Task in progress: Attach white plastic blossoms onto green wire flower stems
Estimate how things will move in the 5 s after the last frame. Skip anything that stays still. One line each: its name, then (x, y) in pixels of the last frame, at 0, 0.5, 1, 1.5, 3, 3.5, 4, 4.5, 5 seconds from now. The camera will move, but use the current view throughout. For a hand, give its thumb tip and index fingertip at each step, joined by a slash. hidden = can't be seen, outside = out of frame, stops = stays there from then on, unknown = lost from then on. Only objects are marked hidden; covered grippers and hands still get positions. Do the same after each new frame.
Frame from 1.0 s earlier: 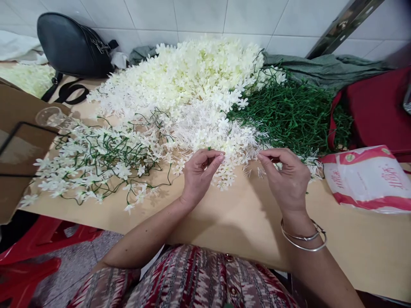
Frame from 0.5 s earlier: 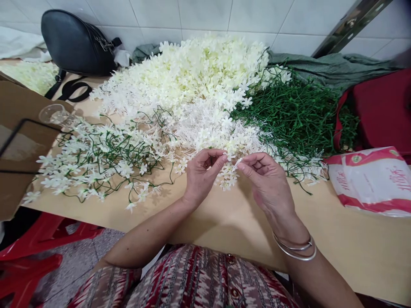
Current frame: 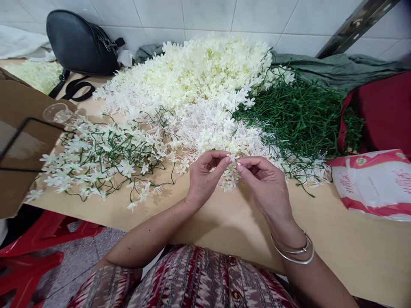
green wire stem: (214, 151) (220, 155) (228, 168) (232, 145) (229, 167) (234, 161) (232, 166) (230, 165) (237, 165)
white plastic blossom: (231, 157) (237, 162) (237, 162) (236, 163) (245, 163) (247, 166) (250, 164) (253, 167) (247, 167)
left hand: (230, 159)/(228, 157) (235, 165)/(237, 163) (233, 164)/(235, 163) (234, 166)/(235, 164) (231, 160)/(234, 156) (237, 167)/(241, 159) (242, 177)/(242, 154) (242, 174)/(241, 169) (236, 166)/(238, 163)
right hand: (236, 167)/(237, 164) (237, 165)/(247, 157) (237, 164)/(238, 159) (236, 163)/(239, 163) (243, 163)/(244, 161) (246, 166)/(246, 165) (250, 163)/(253, 163) (251, 165)/(253, 165) (247, 167)/(246, 165)

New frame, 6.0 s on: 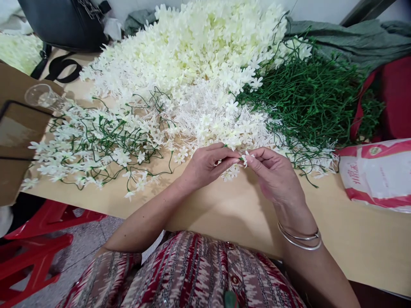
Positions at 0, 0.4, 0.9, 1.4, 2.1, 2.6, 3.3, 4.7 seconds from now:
white plastic blossom: (245, 159) (242, 158) (240, 159) (241, 142) (226, 142) hidden hidden hidden
left hand: (239, 160)/(240, 159) (240, 162)/(239, 161) (240, 161)/(239, 162) (240, 156)/(239, 152) (222, 146)/(222, 140) (154, 126)/(104, 95) (227, 192)/(230, 163) (237, 157)/(237, 160)
right hand: (244, 157)/(246, 161) (241, 158)/(244, 162) (239, 161)/(246, 163) (264, 149)/(259, 141) (243, 162)/(244, 151) (243, 159)/(233, 154) (227, 168)/(228, 168) (263, 140)/(258, 139)

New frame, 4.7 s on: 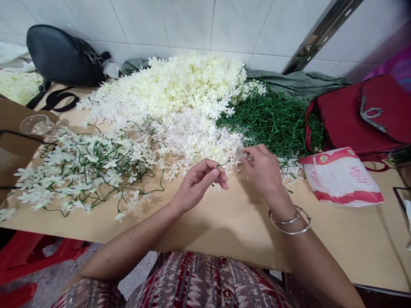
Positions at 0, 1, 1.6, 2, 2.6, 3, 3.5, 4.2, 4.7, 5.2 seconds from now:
forked green wire stem: (222, 166) (218, 171) (225, 172) (221, 207) (218, 197) stops
white plastic blossom: hidden hidden hidden hidden hidden (233, 150) (232, 149) (237, 154) (239, 158) (242, 160)
thin white plastic stamen: hidden (244, 160) (237, 164) (251, 156) (252, 153) (248, 156) (245, 159) (246, 158) (242, 159) hidden
left hand: (220, 171)/(221, 174) (220, 169)/(222, 169) (224, 169)/(224, 171) (234, 187)/(235, 186) (231, 147)/(233, 150) (228, 150)/(228, 151) (230, 150)/(226, 154) (239, 151)/(232, 157) (244, 153)/(236, 158) (244, 155)/(239, 159)
right hand: (243, 156)/(239, 156) (242, 159)/(248, 156) (239, 164)/(241, 159) (253, 154)/(256, 152) (250, 155)/(254, 151) (248, 157)/(255, 155) (247, 157)/(254, 157) (246, 159)/(254, 160) (242, 160)/(246, 164) (245, 159)/(248, 167)

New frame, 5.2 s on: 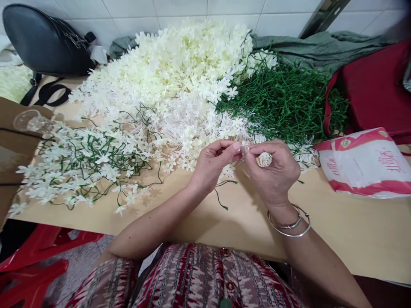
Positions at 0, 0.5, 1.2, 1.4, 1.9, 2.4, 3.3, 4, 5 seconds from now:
forked green wire stem: (217, 190) (217, 190) (221, 203) (221, 202) (220, 181) (217, 181) (216, 181) (219, 183) (209, 198)
white plastic blossom: (243, 149) (242, 147) (264, 139) (259, 141) (240, 157) (236, 158) (230, 161) (229, 164) (233, 204)
left hand: (245, 144)/(240, 149) (243, 146)/(240, 150) (233, 180)/(231, 179) (237, 178)/(233, 181) (230, 159)/(226, 161) (229, 160)/(229, 162) (227, 162)/(225, 166) (229, 163)/(226, 167) (232, 186)/(235, 187)
right hand: (246, 148)/(249, 157) (241, 148)/(247, 138) (261, 140)/(264, 140) (257, 142)/(260, 140) (235, 160)/(237, 161) (232, 162)/(235, 160) (227, 164)/(230, 162) (226, 165)/(231, 163) (253, 152)/(249, 151)

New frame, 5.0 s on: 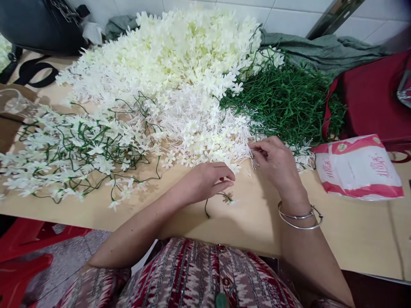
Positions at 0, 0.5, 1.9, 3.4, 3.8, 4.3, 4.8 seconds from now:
forked green wire stem: (209, 198) (209, 198) (209, 198) (232, 173) (228, 170) (226, 178) (222, 184)
white plastic blossom: (232, 201) (232, 201) (232, 201) (240, 185) (240, 187) (238, 189) (238, 191)
white plastic blossom: hidden hidden (245, 148) (248, 159) (237, 165) (232, 170) (226, 168)
left hand: (233, 183)/(234, 185) (236, 149)/(236, 150) (248, 149)/(245, 149) (234, 171)/(231, 172) (230, 167)/(225, 168) (231, 172)/(228, 175) (228, 170)/(225, 172)
right hand: (254, 151)/(249, 149) (258, 144)/(260, 149) (246, 149)/(247, 144) (242, 157)/(247, 155) (233, 167)/(236, 166) (230, 170)/(233, 171) (224, 167)/(229, 168)

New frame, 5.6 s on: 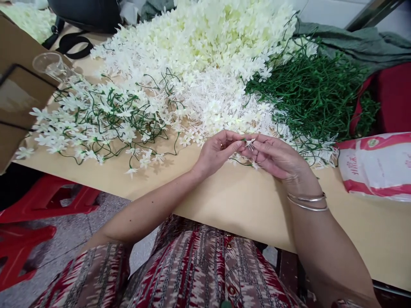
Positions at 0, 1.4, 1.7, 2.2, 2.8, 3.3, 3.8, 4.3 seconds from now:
white plastic blossom: (254, 164) (253, 160) (252, 161) (252, 161) (249, 170) (236, 168) stops
white plastic blossom: (250, 144) (255, 137) (254, 137) (248, 139) (242, 142) (250, 140) (247, 141) (246, 142)
right hand: (250, 143)/(243, 139) (256, 133)/(254, 139) (255, 134)/(254, 139) (247, 136)/(248, 142) (240, 140)/(247, 143) (249, 137)/(252, 139) (243, 140)/(247, 142) (242, 140)/(246, 142)

